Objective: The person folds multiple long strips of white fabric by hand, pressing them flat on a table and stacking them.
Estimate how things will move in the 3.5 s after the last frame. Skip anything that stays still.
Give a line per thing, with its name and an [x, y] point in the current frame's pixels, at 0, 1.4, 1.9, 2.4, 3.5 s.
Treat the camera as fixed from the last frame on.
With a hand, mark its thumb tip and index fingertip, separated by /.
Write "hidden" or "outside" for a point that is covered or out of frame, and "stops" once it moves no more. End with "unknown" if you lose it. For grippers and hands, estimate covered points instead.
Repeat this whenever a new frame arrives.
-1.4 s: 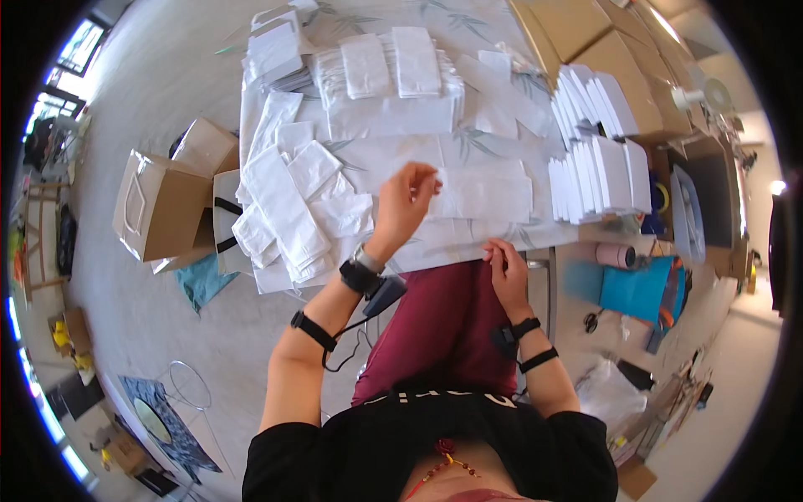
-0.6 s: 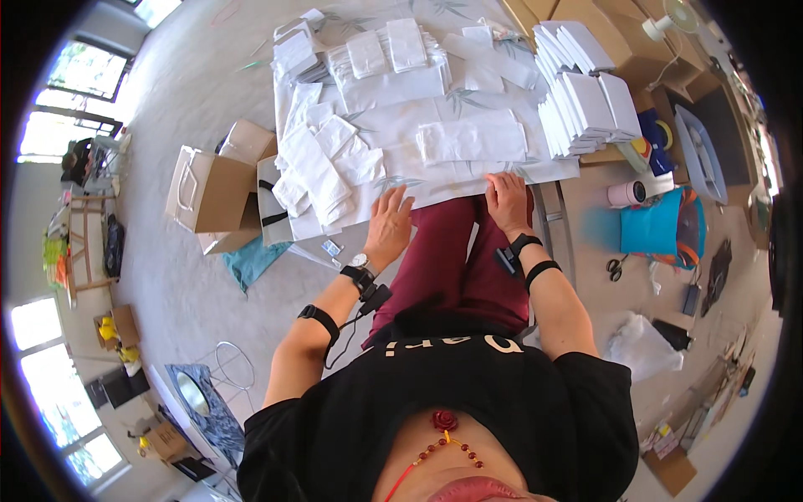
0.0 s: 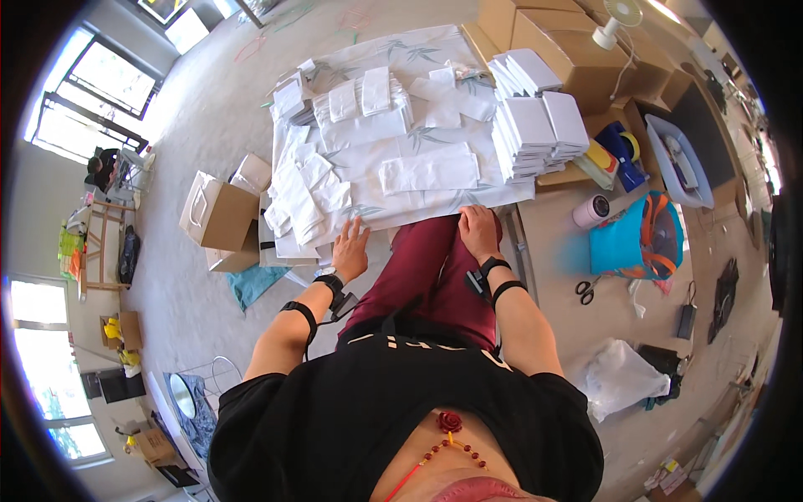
left hand: [361, 255]/[367, 229] [373, 245]/[374, 238] [373, 245]/[370, 238] [371, 250]/[372, 239] [396, 195]/[379, 167]
right hand: [463, 215]/[462, 211] [445, 255]/[441, 243] [419, 260]/[415, 254] [390, 255]/[386, 250] [441, 199]/[436, 191]

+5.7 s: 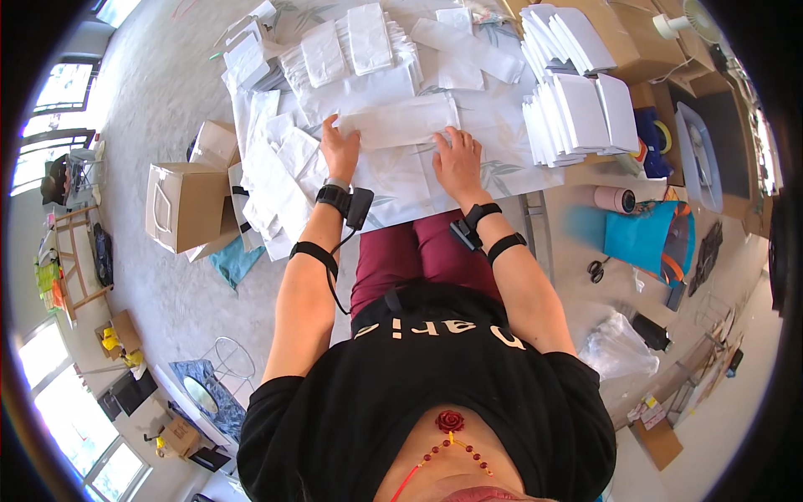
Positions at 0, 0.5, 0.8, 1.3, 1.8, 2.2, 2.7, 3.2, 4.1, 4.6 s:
long white fabric strip: hidden hidden hidden hidden [392, 127] [457, 134] [441, 163] [437, 164] stops
left hand: [354, 133]/[333, 118] [363, 173]/[346, 153] [348, 154]/[338, 142] [354, 143]/[352, 141] [377, 137]/[374, 131] [442, 147]/[453, 133] [392, 180]/[392, 165] [473, 182]/[471, 162] [467, 159]/[465, 157] [469, 160]/[466, 158]
right hand: [438, 155]/[436, 135] [442, 159]/[439, 138] [441, 159]/[438, 136] [442, 160]/[439, 137] [437, 157]/[441, 140] [493, 147]/[458, 149] [485, 154]/[477, 158] [510, 149]/[479, 151] [475, 159]/[475, 157] [477, 157]/[476, 157]

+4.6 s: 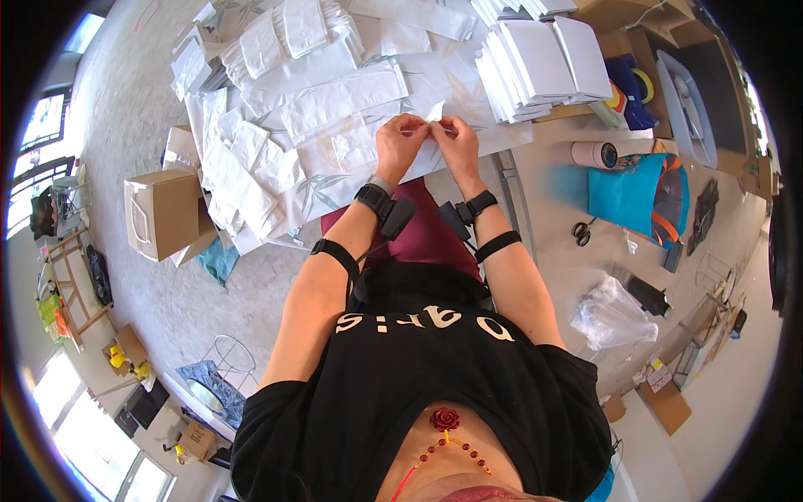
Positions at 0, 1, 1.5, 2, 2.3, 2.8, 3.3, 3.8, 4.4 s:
long white fabric strip: [388, 131] [385, 129] [384, 129] [382, 129] [344, 153] [326, 155] [317, 157] [346, 127] [398, 133]
left hand: [425, 126]/[422, 125] [407, 117]/[404, 118] [424, 124]/[411, 112] [345, 120]/[345, 119] [257, 173]/[255, 166] [235, 188]/[235, 183] [257, 166]/[255, 159] [361, 111]/[358, 104] [360, 159]/[346, 145]
right hand: [433, 122]/[434, 122] [439, 123]/[437, 124] [437, 116]/[438, 121] [444, 118]/[445, 123] [440, 121]/[443, 130] [434, 131]/[444, 126] [353, 178]/[344, 149] [369, 169]/[391, 110] [443, 116]/[441, 111]

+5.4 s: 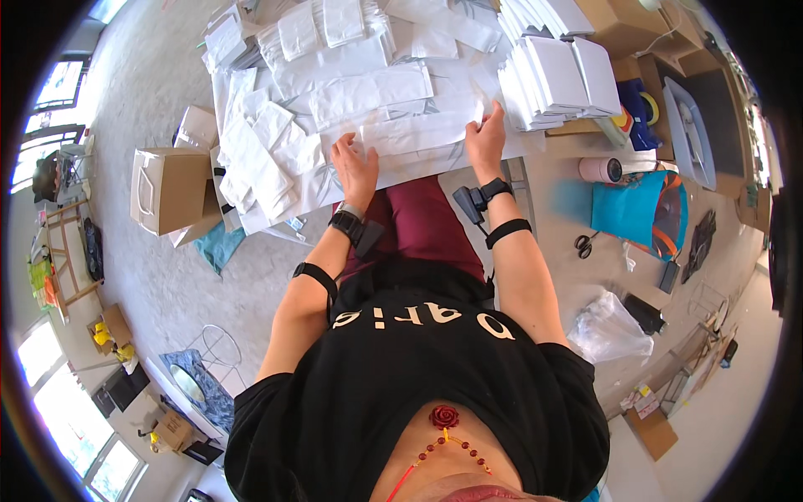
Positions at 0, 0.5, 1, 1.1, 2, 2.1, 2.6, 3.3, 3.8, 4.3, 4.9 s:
long white fabric strip: [420, 132] [432, 131] stops
left hand: [373, 153]/[355, 137] [369, 148]/[353, 138] [367, 148]/[354, 137] [367, 148]/[354, 136] [386, 161]/[382, 140] [387, 160]/[387, 142] [393, 156]/[391, 148] [391, 155]/[389, 151] [378, 151]/[375, 147] [357, 144]/[337, 143] [360, 139]/[357, 137]
right hand: [472, 124]/[494, 103] [488, 125]/[503, 113] [488, 129]/[502, 119] [487, 130]/[502, 120] [412, 145]/[407, 134] [410, 147]/[405, 136] [408, 148]/[405, 135] [408, 148]/[404, 135] [408, 147]/[405, 135] [403, 151]/[396, 130] [399, 152]/[393, 128]

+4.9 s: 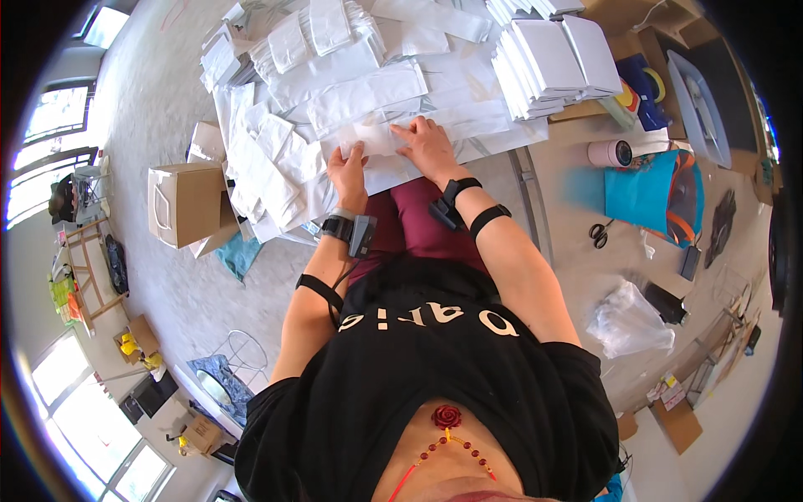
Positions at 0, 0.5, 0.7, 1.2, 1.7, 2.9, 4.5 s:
left hand: [360, 143]/[357, 141] [376, 137]/[378, 129] [380, 135]/[383, 126] [419, 129]/[413, 126] [398, 129]/[401, 125] [395, 154]/[395, 134] [278, 112]/[278, 107]
right hand: [401, 152]/[392, 129] [399, 152]/[392, 129] [399, 152]/[393, 128] [426, 142]/[444, 122] [448, 130]/[457, 116] [425, 138]/[422, 124] [426, 139]/[420, 130]

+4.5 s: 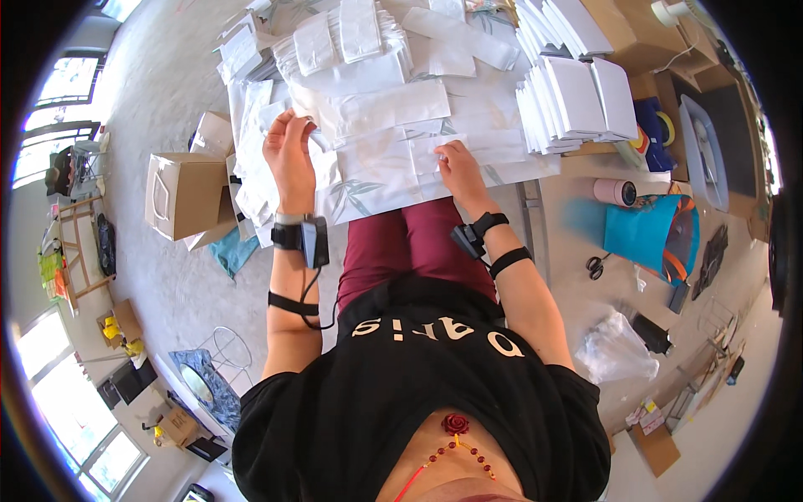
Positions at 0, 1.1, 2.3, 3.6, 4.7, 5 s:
long white fabric strip: [324, 115] [380, 167] [379, 164] [388, 162] [399, 162] [401, 158]
left hand: [302, 118]/[302, 112] [419, 153]/[417, 150] [420, 152]/[418, 150] [337, 167]/[338, 165] [362, 179]/[341, 165] [364, 174]/[341, 158]
right hand: [442, 160]/[437, 151] [426, 156]/[427, 151] [431, 153]/[432, 150] [450, 156]/[448, 155] [457, 159]/[462, 156] [458, 158]/[465, 154]

